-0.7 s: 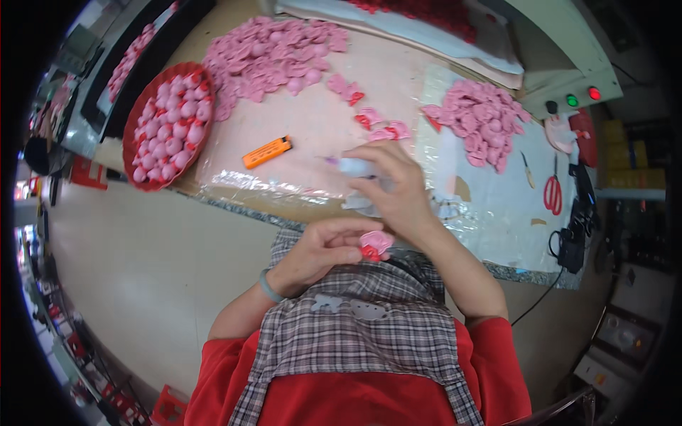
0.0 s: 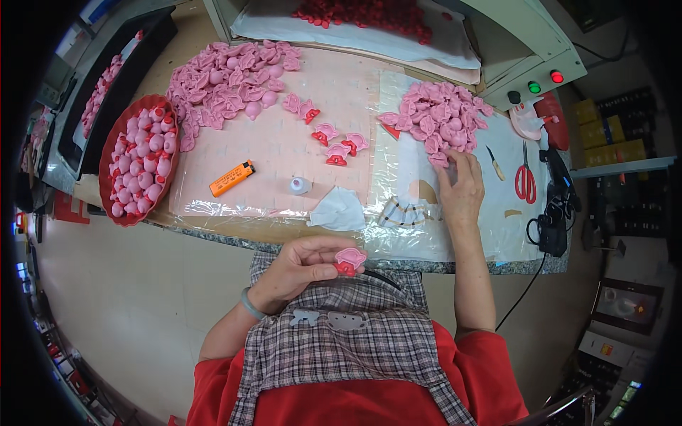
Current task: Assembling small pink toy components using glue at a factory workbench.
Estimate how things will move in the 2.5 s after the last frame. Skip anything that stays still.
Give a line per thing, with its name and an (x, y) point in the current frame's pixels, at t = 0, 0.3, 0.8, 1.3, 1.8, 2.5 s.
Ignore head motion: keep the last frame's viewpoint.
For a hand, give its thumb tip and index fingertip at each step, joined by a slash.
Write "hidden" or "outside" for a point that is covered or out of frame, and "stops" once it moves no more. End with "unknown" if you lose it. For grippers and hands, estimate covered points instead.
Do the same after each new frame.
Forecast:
pink toy half with red base: (350, 261) (349, 256) (347, 243) (354, 243) (353, 248) (345, 235)
pink domed toy half: (439, 160) (420, 169) (411, 174) (367, 237) (360, 240) (352, 226)
left hand: (336, 272)/(352, 242) (337, 266)/(353, 236) (335, 250)/(351, 224) (345, 248)/(351, 219) (347, 253)/(352, 228) (340, 232)/(345, 208)
right hand: (442, 166)/(449, 152) (423, 175)/(424, 164) (414, 183)/(414, 167) (372, 249)/(368, 226) (367, 250)/(361, 234) (355, 239)/(350, 214)

